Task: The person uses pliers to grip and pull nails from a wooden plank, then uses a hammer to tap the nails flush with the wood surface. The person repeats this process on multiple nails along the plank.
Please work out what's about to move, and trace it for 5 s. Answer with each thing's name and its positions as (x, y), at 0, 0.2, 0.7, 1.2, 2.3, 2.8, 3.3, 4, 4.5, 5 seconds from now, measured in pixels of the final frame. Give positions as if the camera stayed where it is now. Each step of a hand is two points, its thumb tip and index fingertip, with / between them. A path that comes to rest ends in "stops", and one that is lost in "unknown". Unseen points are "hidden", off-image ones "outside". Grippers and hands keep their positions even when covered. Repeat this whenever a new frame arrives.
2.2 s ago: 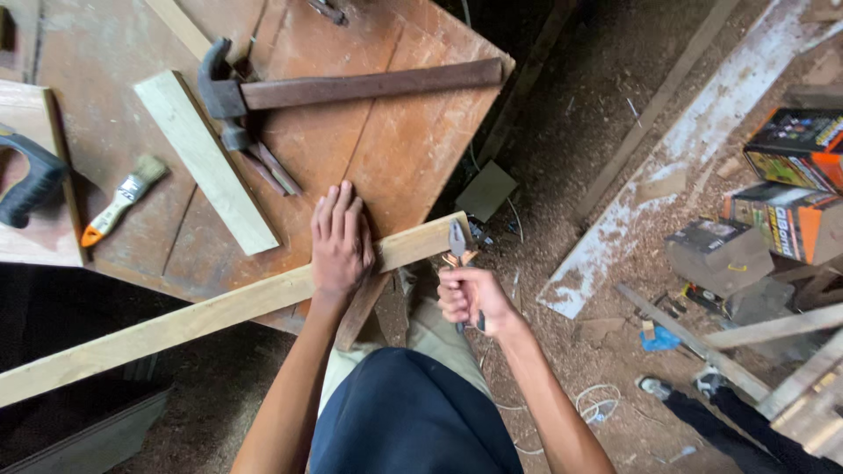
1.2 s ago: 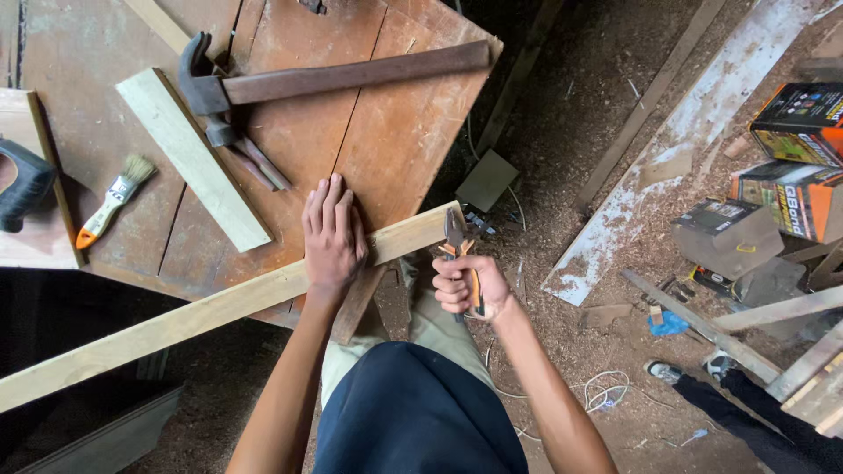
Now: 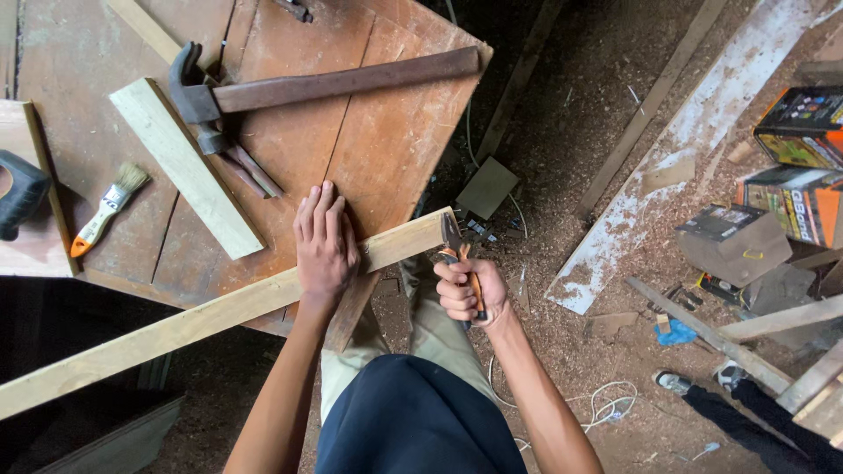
right hand: (460, 261)/(470, 277) (448, 264)/(454, 280) (436, 260)/(430, 263) (436, 268)/(465, 254) (430, 276)/(434, 266) (437, 261)/(450, 277) (430, 269)/(449, 280) (434, 268)/(452, 277) (435, 269)/(456, 276) (446, 267)/(452, 276)

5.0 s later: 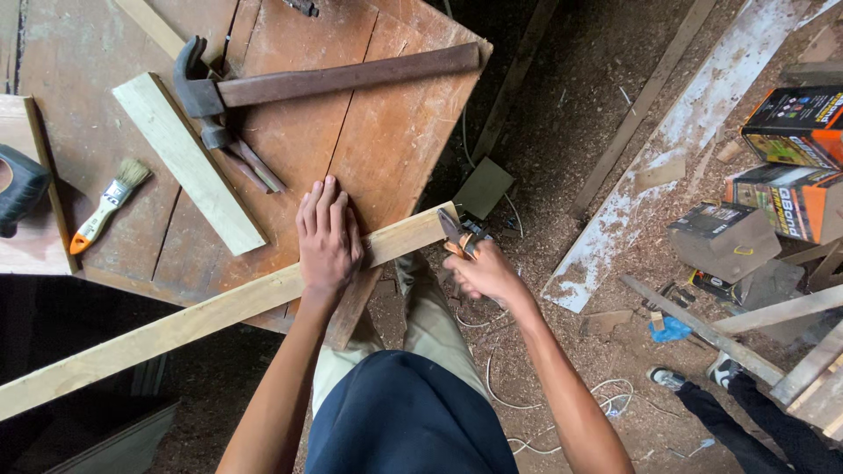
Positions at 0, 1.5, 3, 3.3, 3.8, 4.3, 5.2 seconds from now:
orange-handled pliers: (462, 244) (454, 255) (460, 240) (454, 243) (443, 250) stops
right hand: (449, 266)/(455, 274) (435, 268)/(450, 275) (453, 259)/(450, 258) (436, 265)/(446, 277) (438, 257)/(451, 272) (429, 265)/(446, 278) (432, 262)/(444, 278)

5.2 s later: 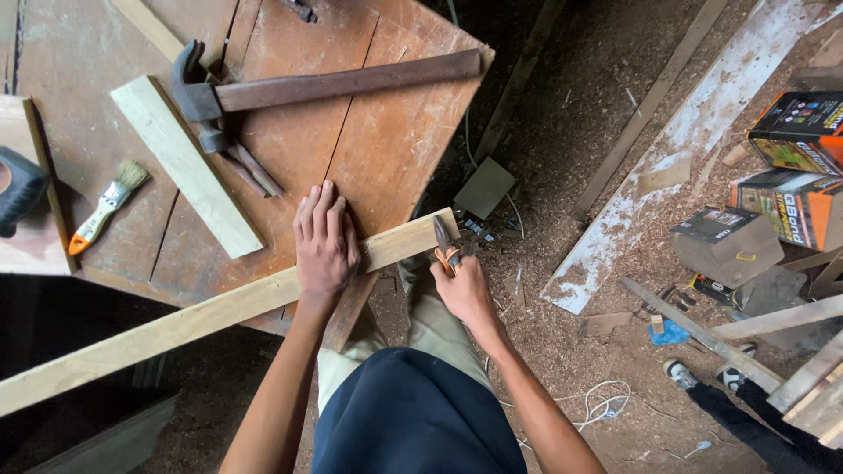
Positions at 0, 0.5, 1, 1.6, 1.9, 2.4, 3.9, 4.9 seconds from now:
orange-handled pliers: (448, 254) (461, 252) (457, 254) (502, 230) (503, 245) (464, 197) (322, 149) (322, 149)
claw hammer with wooden handle: (316, 86) (316, 86) (316, 86) (316, 86) (316, 86) (316, 86) (523, 234) (511, 266)
left hand: (345, 217)/(339, 196) (348, 217)/(341, 194) (346, 216)/(340, 193) (347, 213)/(339, 190) (348, 216)/(337, 193) (354, 222)/(340, 195) (361, 229)/(346, 200) (354, 224)/(342, 199)
right hand: (436, 264)/(448, 280) (443, 269)/(458, 281) (446, 272)/(456, 278) (488, 228)/(475, 235) (497, 241)/(486, 251) (467, 213)/(475, 177) (485, 226)/(495, 253) (494, 267)/(500, 289)

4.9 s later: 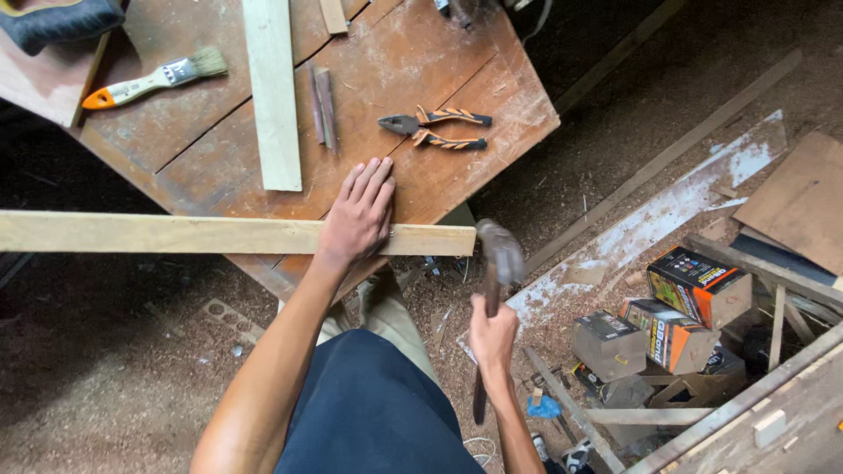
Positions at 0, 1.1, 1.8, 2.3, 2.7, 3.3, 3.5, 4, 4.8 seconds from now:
orange-handled pliers: (433, 128) (433, 128) (433, 128) (433, 128) (433, 128) (491, 255) (464, 283) (474, 270) (485, 270)
claw hammer with wooden handle: (491, 300) (485, 297) (478, 129) (463, 70) stops
right hand: (478, 295)/(474, 317) (476, 294)/(475, 315) (463, 132)/(472, 118) (442, 134)/(448, 129) (448, 153)/(446, 121) (483, 251)/(471, 251) (464, 281)/(447, 283) (475, 263)/(465, 280) (484, 270)/(486, 277)

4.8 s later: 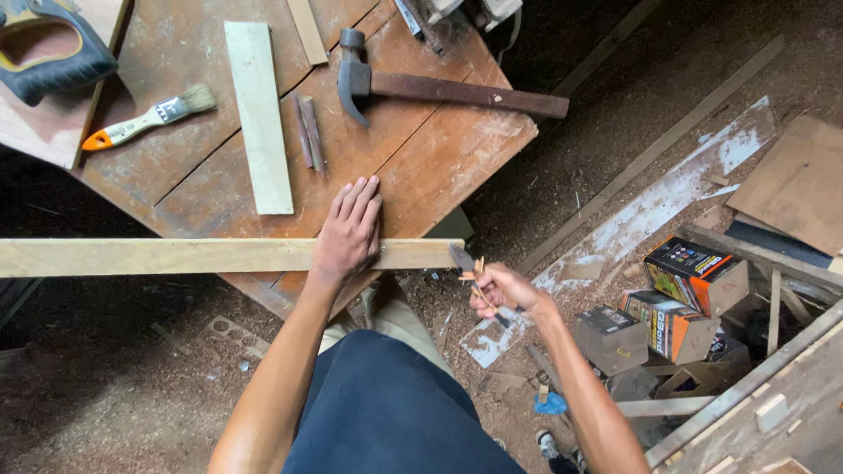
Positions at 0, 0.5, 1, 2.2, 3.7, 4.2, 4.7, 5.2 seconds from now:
orange-handled pliers: (477, 279) (452, 286) (456, 281) (446, 287) (445, 289) (445, 286) (436, 281) (438, 281)
right hand: (478, 278)/(480, 284) (449, 284)/(439, 291) (439, 268)/(435, 298) (447, 266)/(432, 298) (445, 270)/(430, 300) (436, 272)/(422, 305) (422, 271)/(415, 299) (432, 275)/(422, 306)

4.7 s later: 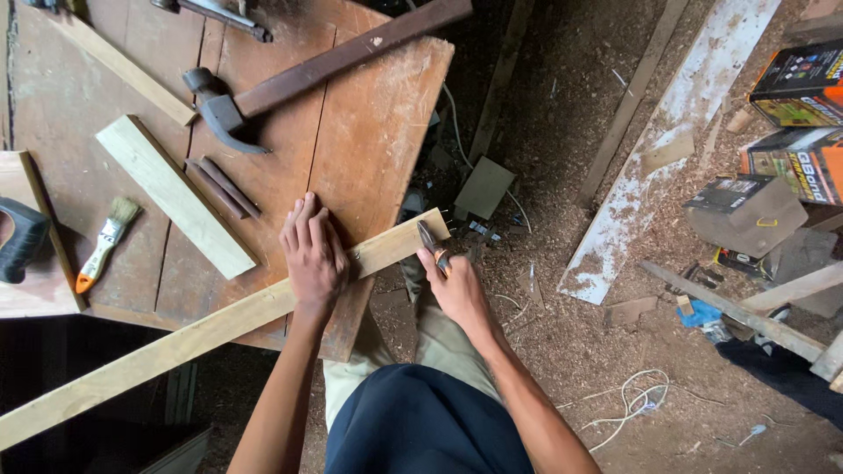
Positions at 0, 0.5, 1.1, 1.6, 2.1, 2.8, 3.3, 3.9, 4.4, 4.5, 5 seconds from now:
orange-handled pliers: (437, 255) (436, 257) (440, 239) (500, 222) (506, 222) (501, 191) (492, 215) (460, 258) (459, 259) (459, 260) (463, 267)
long wooden plank: (227, 323) (224, 321) (222, 319) (225, 318) (228, 318) (219, 325) (216, 323) (225, 327) (220, 333) (221, 331) (249, 310)
right hand: (422, 250)/(433, 279) (432, 250)/(437, 286) (443, 235)/(433, 280) (494, 225)/(508, 227) (505, 202)/(485, 197) (500, 181)/(491, 182) (482, 217)/(476, 210) (454, 262)/(457, 250) (453, 273)/(458, 276) (453, 278)/(456, 277) (469, 286)/(444, 290)

